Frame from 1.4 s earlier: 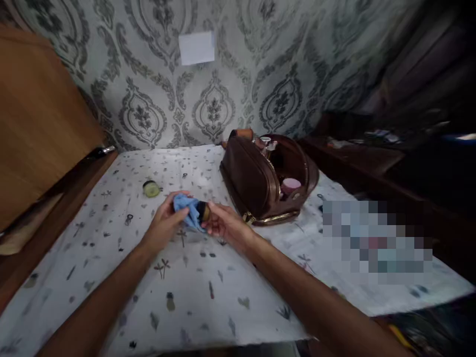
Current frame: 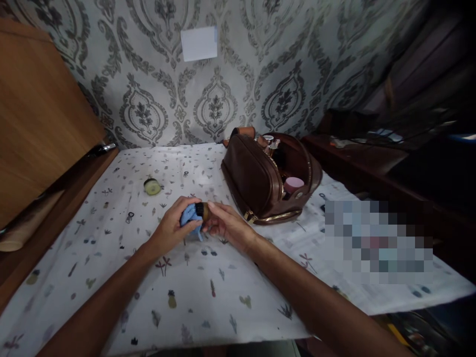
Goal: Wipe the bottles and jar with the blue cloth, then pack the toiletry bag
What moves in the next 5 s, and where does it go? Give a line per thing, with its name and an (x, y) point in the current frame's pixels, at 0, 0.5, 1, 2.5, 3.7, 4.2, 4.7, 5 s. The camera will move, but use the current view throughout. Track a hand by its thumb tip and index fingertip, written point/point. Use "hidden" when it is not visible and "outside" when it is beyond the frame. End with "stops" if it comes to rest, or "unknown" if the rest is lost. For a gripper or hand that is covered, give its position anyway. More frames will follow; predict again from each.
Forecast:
blue cloth: (190, 217) (190, 220) (190, 217) (195, 215) hidden hidden (283, 188) (270, 186)
amber jar with black lid: (202, 210) (200, 207) (200, 211) (208, 208) (257, 235) (278, 226) (318, 180) (310, 154)
right hand: (207, 201)/(202, 213) (201, 217)/(202, 204) (202, 211)/(203, 212) (207, 214)/(202, 207) (252, 250)/(247, 214) (280, 233)/(264, 212) (313, 190)/(306, 169) (302, 164)/(299, 142)

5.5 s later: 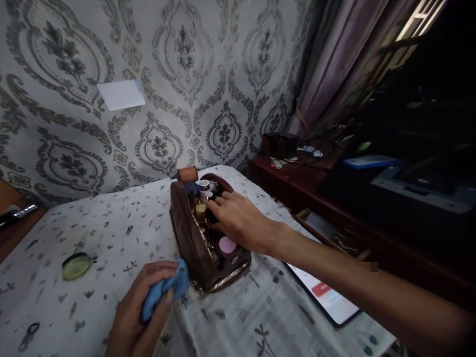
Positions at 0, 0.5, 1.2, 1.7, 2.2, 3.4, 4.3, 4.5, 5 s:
blue cloth: (167, 289) (165, 295) (163, 294) (148, 284) (128, 298) outside outside (81, 350) (94, 334)
amber jar with black lid: (212, 215) (213, 216) (216, 215) (200, 224) (169, 277) (125, 323) (119, 326) (115, 339) (125, 325)
left hand: (168, 285)/(174, 279) (167, 293)/(175, 285) (165, 283)/(169, 275) (145, 288)/(145, 248) (128, 302)/(128, 260) outside/(120, 301) (94, 338)/(112, 298) (89, 323)/(112, 303) (110, 352)/(127, 306)
right hand: (216, 221)/(212, 212) (218, 220)/(211, 211) (217, 223)/(214, 212) (198, 238)/(192, 220) (170, 295)/(166, 248) outside/(129, 314) (112, 352)/(121, 309) outside/(120, 317) (120, 346)/(128, 312)

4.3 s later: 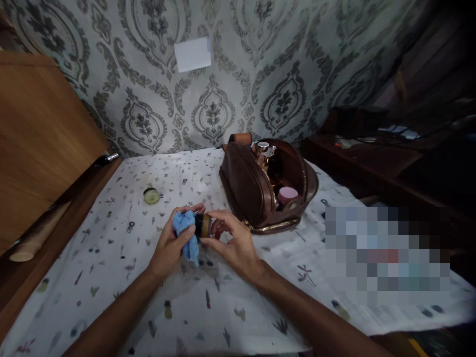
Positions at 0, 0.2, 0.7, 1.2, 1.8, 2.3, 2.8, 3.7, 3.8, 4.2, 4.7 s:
left hand: (195, 221)/(196, 209) (190, 214)/(193, 214) (201, 235)/(205, 217) (205, 242)/(205, 217) (200, 233)/(198, 215) (200, 235)/(199, 216) (194, 226)/(202, 216) (203, 242)/(208, 220) (206, 246)/(209, 219) (201, 235)/(200, 220) (195, 232)/(193, 229)
right hand: (200, 237)/(204, 216) (199, 244)/(202, 221) (200, 240)/(203, 223) (204, 227)/(204, 229) (196, 242)/(201, 219) (196, 241)/(202, 226) (197, 240)/(202, 223) (203, 228)/(207, 237) (205, 225)/(206, 241) (200, 234)/(201, 232) (195, 245)/(199, 229)

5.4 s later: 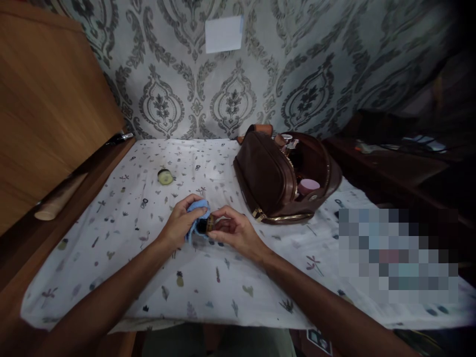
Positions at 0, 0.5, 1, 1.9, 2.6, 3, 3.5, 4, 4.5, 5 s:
blue cloth: (196, 213) (195, 215) (205, 208) (207, 209) (203, 216) (197, 212) (205, 213) (206, 219) (205, 217) (210, 214)
amber jar with black lid: (205, 224) (209, 219) (219, 211) (225, 209) (221, 215) (214, 214) (220, 211) (224, 211) (224, 209) (222, 218)
left hand: (209, 208)/(204, 206) (208, 207)/(201, 204) (214, 209)/(217, 206) (213, 208)/(215, 208) (215, 206)/(210, 206) (203, 195)/(199, 198) (218, 212)/(218, 199) (216, 207)/(216, 208) (212, 201)/(213, 204) (216, 210)/(221, 204)
right hand: (207, 236)/(213, 220) (212, 234)/(218, 217) (214, 223)/(216, 204) (226, 212)/(221, 202) (214, 231)/(214, 202) (212, 228)/(211, 204) (214, 224)/(218, 205) (221, 217)/(218, 203) (217, 217)/(222, 201) (213, 227)/(218, 204)

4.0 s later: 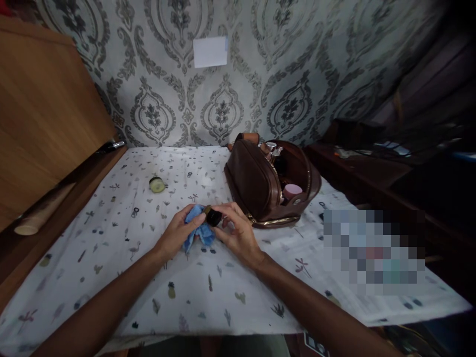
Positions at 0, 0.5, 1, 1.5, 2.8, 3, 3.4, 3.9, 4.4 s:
blue cloth: (197, 226) (196, 224) (201, 221) (210, 220) (218, 211) (220, 212) (218, 213) (201, 205) (192, 202)
amber jar with black lid: (214, 217) (215, 215) (213, 224) (223, 216) (279, 162) (279, 166) (282, 168) hidden hidden
left hand: (206, 214)/(207, 214) (202, 209)/(204, 211) (206, 217)/(212, 210) (219, 203)/(223, 203) (223, 193)/(214, 197) (223, 194)/(214, 203) (223, 193)/(214, 202) (199, 185)/(196, 192) (174, 189)/(187, 193)
right hand: (212, 224)/(209, 210) (208, 224)/(213, 207) (204, 234)/(209, 210) (214, 226)/(218, 201) (278, 169)/(274, 157) (277, 172)/(272, 164) (282, 174)/(277, 166) (240, 193)/(229, 178) (204, 197)/(205, 204)

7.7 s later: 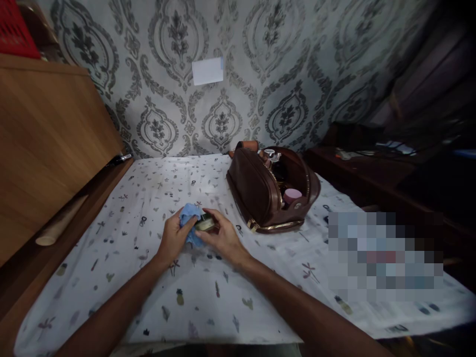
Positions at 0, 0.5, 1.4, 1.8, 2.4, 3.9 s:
blue cloth: (191, 220) (192, 217) (199, 229) (184, 214) (201, 218) (191, 218)
left hand: (196, 215)/(190, 225) (195, 213)/(200, 221) (202, 232)/(209, 223) (192, 213)/(198, 207) (203, 226)/(202, 204) (196, 216)/(198, 214)
right hand: (195, 232)/(201, 209) (200, 231)/(202, 209) (199, 241)/(206, 203) (197, 230)/(203, 206) (202, 224)/(206, 213) (205, 221)/(205, 212)

